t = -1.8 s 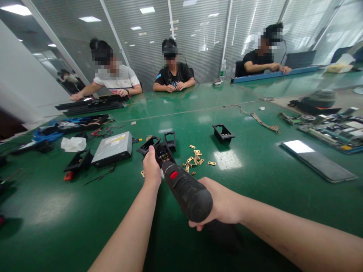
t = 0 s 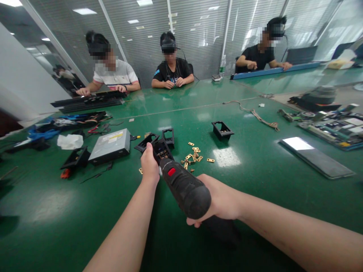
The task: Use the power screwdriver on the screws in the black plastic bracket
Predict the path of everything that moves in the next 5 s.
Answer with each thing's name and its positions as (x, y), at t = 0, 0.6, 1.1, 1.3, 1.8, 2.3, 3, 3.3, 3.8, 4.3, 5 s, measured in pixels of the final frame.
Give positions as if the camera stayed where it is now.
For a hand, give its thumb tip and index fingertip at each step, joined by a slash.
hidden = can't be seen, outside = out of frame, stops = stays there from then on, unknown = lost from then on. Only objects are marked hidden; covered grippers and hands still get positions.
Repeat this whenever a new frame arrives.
black cordless power screwdriver with red switch: (185, 189) (183, 190) (183, 191) (182, 191) (182, 191) (183, 191) (180, 192) (180, 192) (181, 192) (179, 194) (183, 190)
right hand: (190, 234)/(189, 214) (190, 236)/(186, 212) (189, 236)/(186, 215) (190, 237)/(186, 213) (190, 238)/(186, 214) (189, 238)/(186, 214) (189, 241)/(183, 213) (189, 240)/(183, 213) (189, 239)/(184, 214) (189, 241)/(186, 218) (190, 235)/(187, 214)

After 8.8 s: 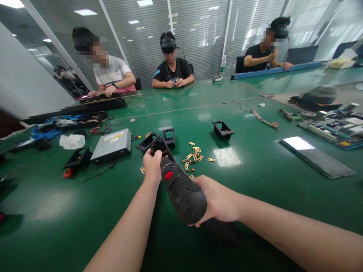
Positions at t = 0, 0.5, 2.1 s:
black cordless power screwdriver with red switch: (182, 191) (184, 189) (228, 199)
left hand: (161, 153)/(161, 152) (156, 143)/(160, 149) (154, 144)/(155, 142)
right hand: (191, 233)/(187, 213) (191, 231)/(188, 212) (226, 246)/(217, 216)

